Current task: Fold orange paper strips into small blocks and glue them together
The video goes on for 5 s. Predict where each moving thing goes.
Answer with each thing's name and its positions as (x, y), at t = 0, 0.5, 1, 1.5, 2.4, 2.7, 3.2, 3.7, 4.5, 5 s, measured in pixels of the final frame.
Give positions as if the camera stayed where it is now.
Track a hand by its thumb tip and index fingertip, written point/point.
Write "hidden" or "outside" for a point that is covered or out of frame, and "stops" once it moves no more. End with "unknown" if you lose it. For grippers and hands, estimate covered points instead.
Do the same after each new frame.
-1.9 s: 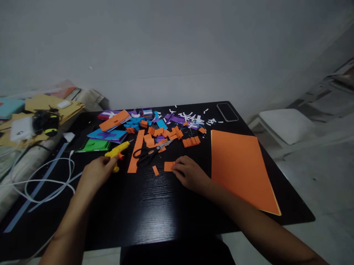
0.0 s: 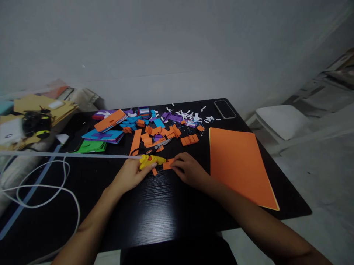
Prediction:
yellow hot glue gun: (150, 160) (146, 160) (148, 164) (153, 165) (144, 164) (144, 161) (152, 160) (150, 160) (104, 157) (107, 156)
left hand: (155, 163)/(146, 172) (151, 164)/(141, 174) (152, 168)/(148, 173) (157, 167)/(150, 175) (149, 170)/(144, 175) (148, 166)/(144, 170) (157, 164)/(150, 172) (155, 164)/(148, 170) (112, 160)/(104, 179) (112, 157)/(102, 172)
right hand: (173, 168)/(170, 169) (173, 168)/(170, 169) (174, 167)/(170, 169) (176, 167)/(171, 165) (176, 167)/(171, 165) (176, 167)/(171, 164) (176, 167)/(170, 164) (177, 166)/(171, 159) (177, 162)/(173, 157) (176, 164)/(176, 161)

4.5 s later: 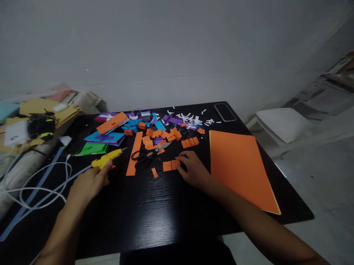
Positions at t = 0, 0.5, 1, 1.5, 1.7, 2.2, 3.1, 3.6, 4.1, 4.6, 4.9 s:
small folded orange paper block: hidden (149, 132) (146, 130) (144, 128) (143, 139) (170, 162) (172, 166) (173, 166) (164, 165) stops
left hand: (113, 162)/(105, 181) (113, 159)/(103, 174) unknown
right hand: (178, 165)/(174, 160) (177, 166)/(176, 164) (177, 166)/(173, 161) (177, 166)/(175, 162) (176, 160)/(175, 160) (172, 167)/(172, 165) (173, 167)/(175, 158) (172, 171)/(174, 160) (175, 164)/(175, 159) (175, 170)/(170, 173) (175, 170)/(170, 173)

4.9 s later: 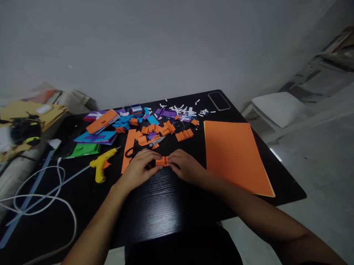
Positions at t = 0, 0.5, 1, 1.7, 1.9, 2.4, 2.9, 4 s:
left hand: (162, 166)/(162, 160) (163, 166)/(164, 162) (163, 167)/(164, 162) (164, 166)/(166, 163) (164, 166)/(166, 163) (164, 166)/(165, 165) (163, 163)/(162, 153) (166, 163)/(162, 167)
right hand: (170, 164)/(166, 167) (170, 164)/(167, 167) (170, 164)/(166, 167) (169, 165)/(166, 167) (169, 165)/(166, 167) (171, 162)/(168, 162) (169, 162)/(165, 156) (166, 164)/(165, 161)

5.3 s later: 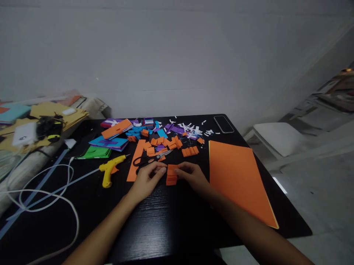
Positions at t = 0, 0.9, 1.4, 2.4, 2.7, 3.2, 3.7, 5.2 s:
row of glued orange paper blocks: (190, 152) (190, 152) (190, 152) (190, 152) (190, 152) (190, 152) (190, 152) (172, 168)
left hand: (166, 169)/(167, 169) (170, 173)/(169, 180) (170, 173)/(169, 179) (170, 173)/(169, 179) (170, 173)/(168, 180) (171, 173)/(169, 176) (172, 174)/(170, 178) (164, 170)/(170, 170)
right hand: (173, 171)/(174, 171) (171, 175)/(173, 173) (170, 177)/(171, 178) (169, 178)/(172, 181) (170, 178)/(173, 181) (174, 171)/(175, 171) (173, 172)/(175, 176) (178, 175)/(176, 162)

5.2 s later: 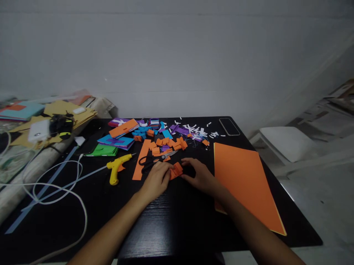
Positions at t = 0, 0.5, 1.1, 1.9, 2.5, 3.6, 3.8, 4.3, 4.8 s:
flat creased orange paper piece: (176, 171) (174, 173) (171, 172) (174, 176) (175, 175) (184, 164) (197, 158) (198, 156) (199, 164)
row of glued orange paper blocks: (177, 169) (175, 172) (173, 170) (175, 174) (176, 175) (185, 163) (197, 157) (198, 154) (201, 155)
long orange paper strip: (141, 160) (141, 160) (141, 160) (141, 160) (141, 160) (141, 160) (141, 160) (145, 150) (144, 153)
left hand: (169, 171)/(175, 170) (174, 178)/(174, 172) (170, 176)/(171, 167) (175, 180)/(175, 168) (174, 179)/(173, 177) (172, 172)/(172, 168) (173, 173)/(172, 177) (148, 159)/(144, 156) (143, 160)/(140, 160)
right hand: (183, 176)/(180, 163) (195, 160)/(193, 159) (196, 156)/(195, 149) (180, 179)/(177, 171) (180, 178)/(176, 173) (188, 165)/(185, 160) (200, 157)/(197, 154) (198, 157)/(195, 150) (190, 165)/(184, 163)

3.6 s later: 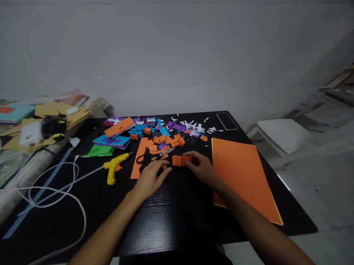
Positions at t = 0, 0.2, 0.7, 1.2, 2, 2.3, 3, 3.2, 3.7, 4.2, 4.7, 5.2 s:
flat creased orange paper piece: (181, 160) (194, 154) (196, 152) (197, 160) stops
row of glued orange paper blocks: (182, 160) (195, 153) (195, 150) (198, 152) stops
long orange paper strip: (139, 158) (139, 158) (141, 148) (141, 152) (182, 168) (180, 175) (176, 203) (178, 202) (176, 202) (176, 201) stops
left hand: (170, 169)/(170, 165) (170, 170)/(170, 174) (145, 157)/(142, 155) (141, 159)/(137, 159) (175, 180)/(172, 187) (174, 180)/(172, 182) (176, 174)/(173, 178) (175, 173)/(174, 177) (173, 171)/(171, 177) (170, 173)/(168, 178) (172, 170)/(171, 175) (172, 170)/(171, 175)
right hand: (186, 161)/(183, 156) (198, 153)/(195, 150) (195, 153)/(193, 146) (188, 162)/(182, 159) (181, 161)/(177, 163) (177, 170)/(176, 171) (174, 173)/(176, 177) (176, 170)/(177, 175) stops

